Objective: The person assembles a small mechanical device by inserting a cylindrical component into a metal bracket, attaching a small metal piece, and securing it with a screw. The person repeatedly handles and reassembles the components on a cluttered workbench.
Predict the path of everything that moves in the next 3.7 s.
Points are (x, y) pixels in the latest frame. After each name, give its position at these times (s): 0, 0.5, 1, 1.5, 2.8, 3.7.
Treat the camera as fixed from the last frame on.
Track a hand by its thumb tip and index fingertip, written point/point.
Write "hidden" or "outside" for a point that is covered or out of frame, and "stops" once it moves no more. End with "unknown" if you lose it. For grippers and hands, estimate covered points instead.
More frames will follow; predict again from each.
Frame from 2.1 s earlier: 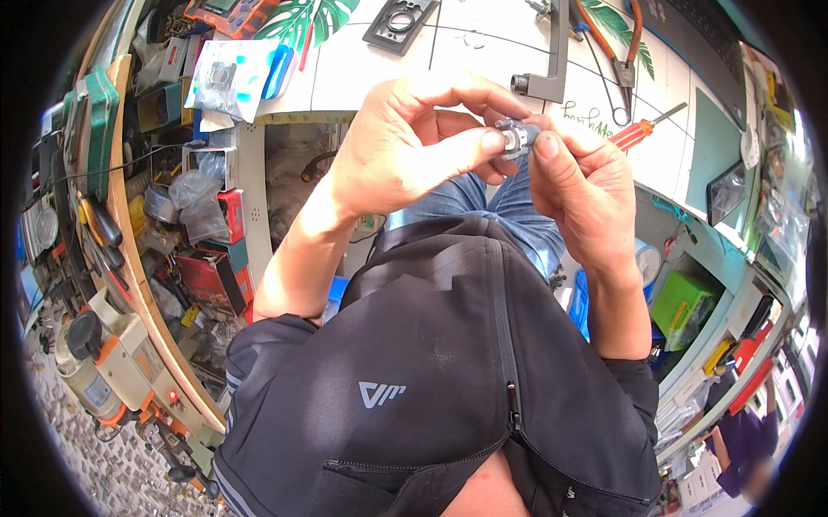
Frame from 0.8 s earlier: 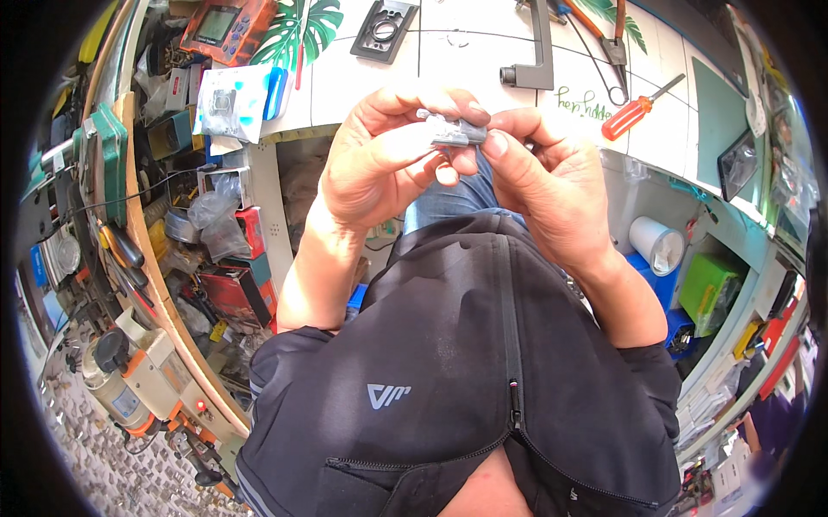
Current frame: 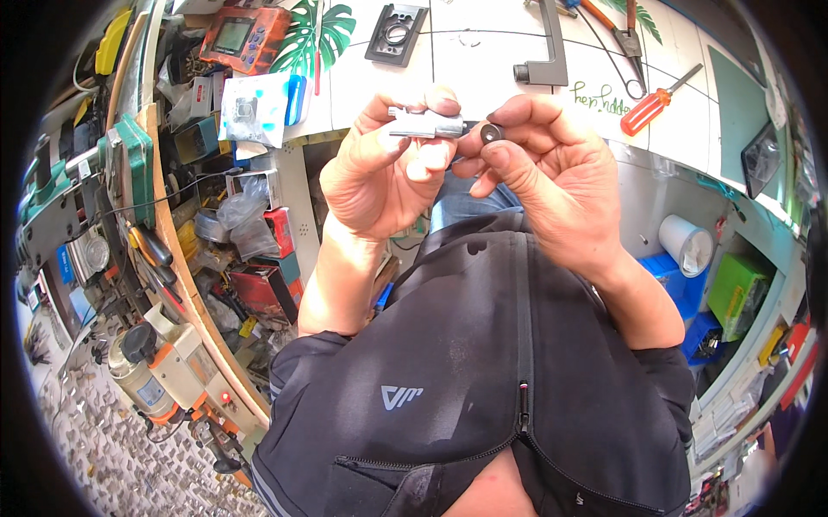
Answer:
silver cylindrical lock core: (427, 125) (448, 147) (455, 153) (454, 152) (449, 157) (466, 165)
small dark round cap: (492, 133) (492, 149) (499, 154) (494, 155) (488, 159) (505, 169)
left hand: (376, 136)/(406, 92) (396, 154)/(428, 105) (401, 158)/(438, 109) (396, 155)/(436, 111) (397, 160)/(436, 121) (410, 166)/(447, 122)
right hand: (490, 151)/(483, 114) (494, 174)/(495, 131) (500, 181)/(503, 134) (500, 183)/(493, 138) (500, 188)/(494, 145) (501, 175)/(495, 173)

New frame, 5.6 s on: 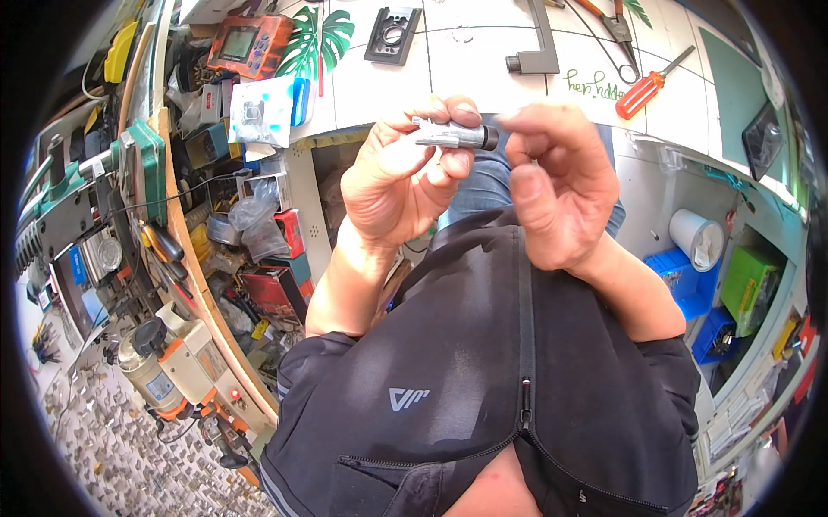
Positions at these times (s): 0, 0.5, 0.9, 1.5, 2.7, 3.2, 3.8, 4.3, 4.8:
silver cylindrical lock core: (450, 136) (441, 134) (445, 137) (458, 149) (474, 127) (471, 126) (455, 87) (487, 69) (487, 86)
small dark round cap: (490, 137) (482, 135) (485, 138) (490, 140) (504, 127) (500, 124) (476, 85) (506, 62) hidden
dark gray metal lever handle: (546, 34) (546, 34) (546, 34) (546, 34) (546, 34) (546, 34) (546, 14) (584, 18) (578, 29)
left hand: (402, 145)/(417, 105) (395, 144)/(404, 103) (397, 144)/(426, 101) (431, 155)/(443, 126) (462, 149)/(461, 103) (463, 142)/(460, 102) (455, 99)/(449, 74) (485, 91)/(478, 50) (482, 103)/(480, 65)
right hand: (502, 166)/(509, 115) (493, 170)/(498, 110) (484, 171)/(493, 110) (486, 157)/(476, 115) (500, 145)/(500, 114) (499, 140)/(496, 109) (524, 29)/(567, 32) (546, 17)/(563, 20) (533, 34)/(555, 32)

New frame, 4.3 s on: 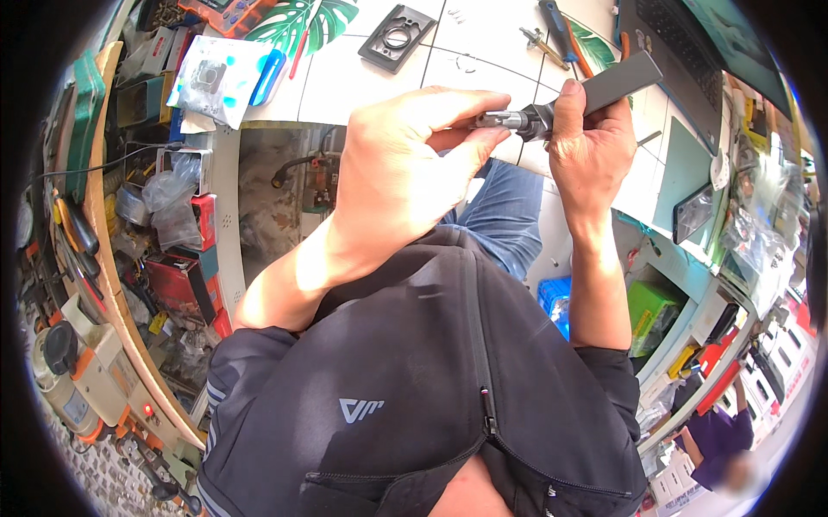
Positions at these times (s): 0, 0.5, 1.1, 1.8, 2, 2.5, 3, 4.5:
silver cylindrical lock core: (502, 120) (491, 133) (496, 147) (493, 154) (496, 161) (490, 157) (509, 182) hidden
dark gray metal lever handle: (593, 94) (590, 109) (598, 124) (594, 126) (594, 133) (586, 141) (585, 158) (540, 146)
left hand: (491, 140)/(502, 99) (478, 146)/(494, 112) (479, 160)/(499, 128) (487, 176)/(493, 134) (487, 184)/(500, 141) (490, 187)/(499, 130) (506, 218)/(519, 147) (484, 174)/(470, 110)
right hand: (562, 83)/(572, 89) (550, 98)/(570, 105) (542, 116)/(575, 114) (536, 123)/(574, 117) (543, 128)/(568, 120) (548, 139)/(566, 125) (567, 155)/(566, 129) (519, 163)/(496, 129)

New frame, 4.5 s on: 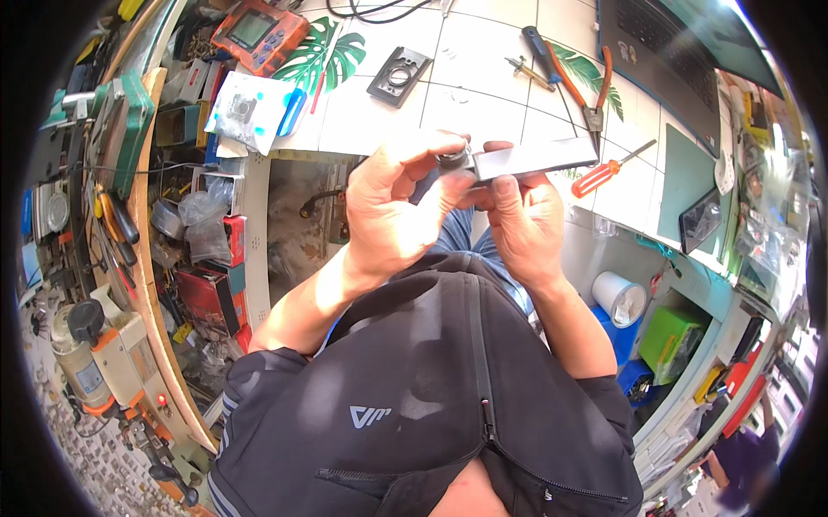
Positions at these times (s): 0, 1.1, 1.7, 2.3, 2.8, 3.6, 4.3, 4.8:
silver cylindrical lock core: hidden (408, 189) (468, 179) (458, 186) (458, 186) (456, 195) (457, 197) (464, 202)
dark gray metal lever handle: (520, 159) (463, 199) (436, 186) (433, 193) (431, 193) (431, 199) (431, 202) (437, 204)
small silver retaining clip: (459, 96) (458, 95) (424, 188) (428, 201) (420, 203) (431, 206) (436, 206) hidden
left hand: (469, 186)/(449, 131) (422, 213)/(414, 165) (439, 205)/(442, 160) (445, 212)/(437, 166) (440, 207)/(437, 165) (443, 212)/(443, 172) (438, 215)/(445, 174) (438, 221)/(447, 174)
right hand: (502, 176)/(486, 150) (470, 96)/(478, 85) (463, 180)/(457, 160) (456, 193)/(451, 167) (449, 216)/(448, 166) (448, 230)/(452, 176) (453, 230)/(455, 180) (449, 233)/(452, 187)

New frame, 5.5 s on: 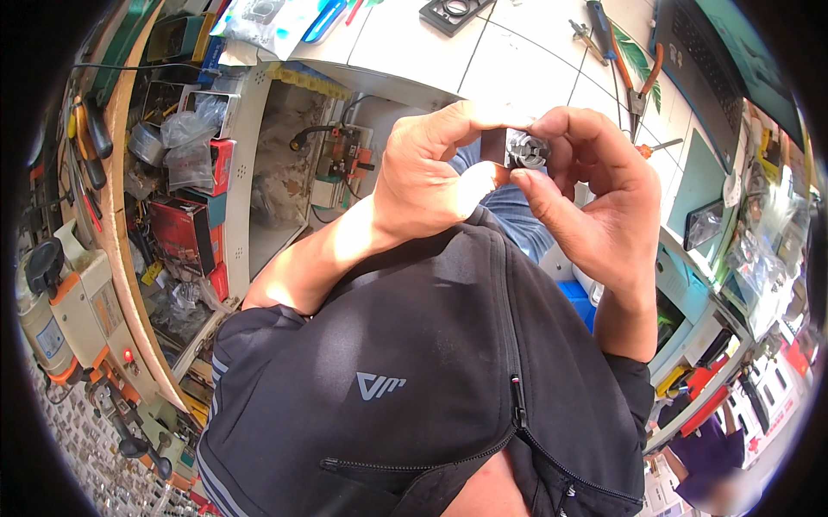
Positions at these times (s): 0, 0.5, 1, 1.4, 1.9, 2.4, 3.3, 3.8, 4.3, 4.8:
silver cylindrical lock core: (532, 151) (536, 165) (536, 160) hidden hidden hidden hidden hidden (507, 202) (512, 211)
dark gray metal lever handle: (499, 146) (503, 157) (576, 185) (562, 175) (571, 168) (571, 172) (545, 179) (511, 214) (506, 245) (506, 248)
left hand: (498, 171)/(520, 119) (504, 179)/(523, 133) (515, 177)/(541, 129) (496, 159)/(514, 94) (480, 106)/(505, 37) (452, 65)/(505, 44) (419, 79)/(497, 62) (444, 114)/(493, 99) (486, 199)/(515, 145) (488, 218)/(519, 150)
right hand: (523, 181)/(536, 132) (533, 186)/(539, 135) (546, 191)/(562, 137) (552, 234)/(600, 150) (577, 209)/(621, 170) (571, 214)/(619, 172) (533, 212)/(580, 185) (549, 214)/(559, 178) (528, 193)/(522, 176) (534, 204)/(528, 191)

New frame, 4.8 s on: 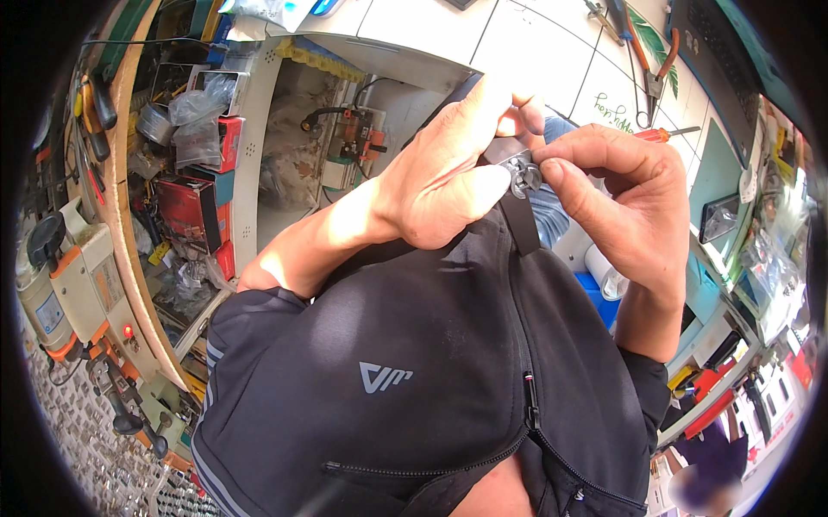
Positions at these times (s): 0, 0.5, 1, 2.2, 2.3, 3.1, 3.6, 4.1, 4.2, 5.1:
dark gray metal lever handle: (519, 217) (523, 218) (519, 179) (523, 169) (521, 169) (535, 151) (532, 151) (521, 148) (527, 184) (575, 133)
left hand: (500, 184)/(533, 116) (505, 199)/(539, 124) (501, 225)/(548, 138) (511, 193)/(555, 154) (510, 191)/(554, 150) (503, 177)/(544, 120) (505, 178)/(545, 111) (509, 169)/(538, 107) (502, 158)/(533, 100) (490, 60)/(537, 54)
right hand: (549, 171)/(543, 158) (549, 178)/(548, 169) (564, 196)/(563, 190) (554, 187)/(556, 172) (554, 186)/(555, 169) (548, 182)/(560, 135) (538, 196)/(563, 141) (529, 198)/(561, 130) (539, 195)/(581, 116) (540, 148)/(577, 99)

